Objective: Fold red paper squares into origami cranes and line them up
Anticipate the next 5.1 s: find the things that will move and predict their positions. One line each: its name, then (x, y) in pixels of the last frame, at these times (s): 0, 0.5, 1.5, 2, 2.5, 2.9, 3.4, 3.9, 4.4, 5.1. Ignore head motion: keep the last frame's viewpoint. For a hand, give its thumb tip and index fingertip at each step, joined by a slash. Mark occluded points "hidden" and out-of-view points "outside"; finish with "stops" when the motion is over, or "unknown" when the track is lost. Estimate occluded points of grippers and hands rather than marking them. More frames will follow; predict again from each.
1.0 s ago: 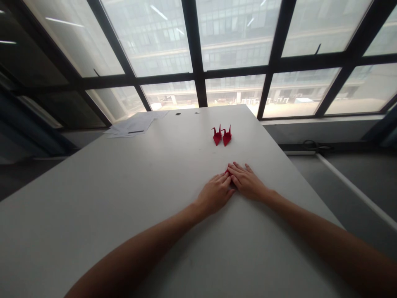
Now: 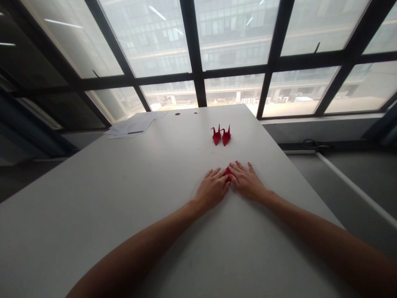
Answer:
right hand: (231, 176)/(227, 167) (228, 178)/(225, 168) (229, 177)/(225, 169) (228, 177)/(224, 169) (230, 174)/(230, 165) (228, 178)/(225, 168) (233, 170)/(229, 167) (232, 172)/(228, 177) (232, 175)/(228, 173) (230, 183)/(229, 185)

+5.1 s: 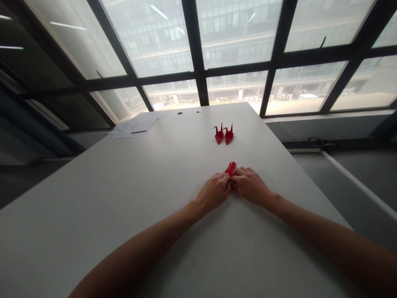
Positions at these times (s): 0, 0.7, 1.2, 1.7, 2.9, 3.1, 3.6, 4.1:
partly folded red paper crane: (231, 172) (230, 172) (234, 173) (237, 169) (239, 169) (240, 168) (240, 169) (240, 172)
left hand: (231, 183)/(235, 182) (229, 186)/(233, 182) (229, 186)/(235, 182) (233, 187)/(238, 177) (234, 191)/(238, 180) stops
right hand: (233, 182)/(232, 184) (234, 174)/(232, 179) (239, 166)/(235, 159) (241, 161)/(239, 158) (238, 165)/(240, 168) (238, 170)/(240, 169) (241, 170)/(239, 169) (240, 173)/(235, 172)

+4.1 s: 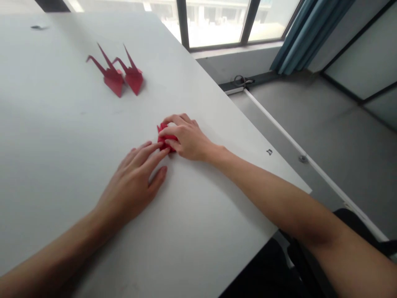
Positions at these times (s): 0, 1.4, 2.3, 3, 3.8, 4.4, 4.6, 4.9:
partly folded red paper crane: (167, 139) (161, 135) (160, 134) (157, 136) (160, 135) (158, 134) (155, 139) (157, 139)
left hand: (164, 169)/(172, 149) (166, 171)/(167, 147) (166, 172)/(166, 147) (165, 171)/(167, 147) (165, 171)/(165, 146) (165, 172)/(165, 146) (155, 164)/(149, 138) (150, 160)/(148, 140)
right hand: (168, 139)/(162, 141) (169, 139)/(164, 121) (171, 137)/(166, 125) (169, 134)/(169, 123) (169, 136)/(166, 130) (170, 137)/(168, 135) (169, 134)/(167, 134) (167, 141)/(161, 133)

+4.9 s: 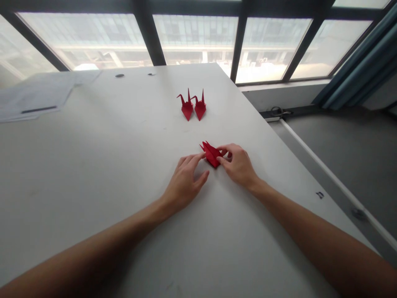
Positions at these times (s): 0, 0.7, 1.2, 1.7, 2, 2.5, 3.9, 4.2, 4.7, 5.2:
partly folded red paper crane: (212, 155) (211, 152) (213, 157) (214, 156) (215, 156) (216, 164) stops
left hand: (206, 170)/(208, 155) (205, 167)/(206, 154) (210, 177)/(217, 165) (210, 181)/(217, 166) (213, 183)/(217, 171) (217, 186)/(219, 164) (212, 184)/(217, 163) (211, 184)/(217, 164) (211, 184)/(217, 162) (217, 186)/(217, 163)
right hand: (219, 157)/(216, 150) (219, 154)/(217, 153) (220, 158)/(216, 153) (222, 160)/(217, 158) (225, 160)/(218, 160) (230, 161)/(217, 164) (212, 178)/(214, 157) (212, 178)/(217, 156) stops

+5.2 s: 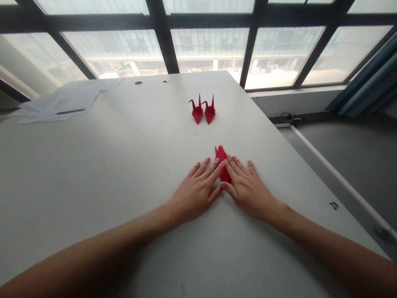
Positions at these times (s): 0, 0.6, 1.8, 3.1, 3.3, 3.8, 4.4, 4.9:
left hand: (224, 187)/(225, 165) (222, 184)/(222, 164) (220, 183)/(221, 164) (218, 178)/(219, 162) (219, 177)/(223, 166) (218, 176)/(224, 171) (224, 192)/(225, 169) (219, 179)/(221, 170)
right hand: (220, 183)/(224, 161) (220, 176)/(221, 157) (217, 179)/(217, 159) (226, 167)/(228, 156) (227, 164)/(225, 161) (228, 167)/(226, 158) (228, 167)/(225, 159) (225, 170)/(221, 169)

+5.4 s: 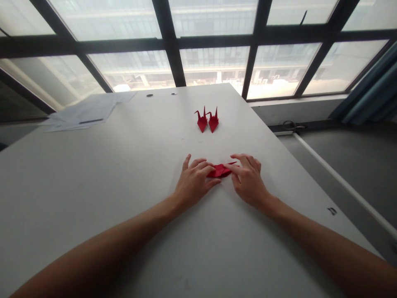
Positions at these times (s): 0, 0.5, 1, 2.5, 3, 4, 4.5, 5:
left hand: (220, 180)/(218, 172) (216, 176)/(217, 175) (217, 176)/(221, 177) (215, 180)/(224, 172) (219, 177)/(224, 173) (219, 177)/(225, 175) (220, 178)/(220, 175) (212, 174)/(211, 176)
right hand: (234, 173)/(223, 168) (246, 163)/(233, 160) (240, 167)/(228, 164) (229, 176)/(222, 172) (229, 176)/(222, 173) (233, 170)/(223, 171) (230, 174)/(219, 175) (231, 174)/(222, 177)

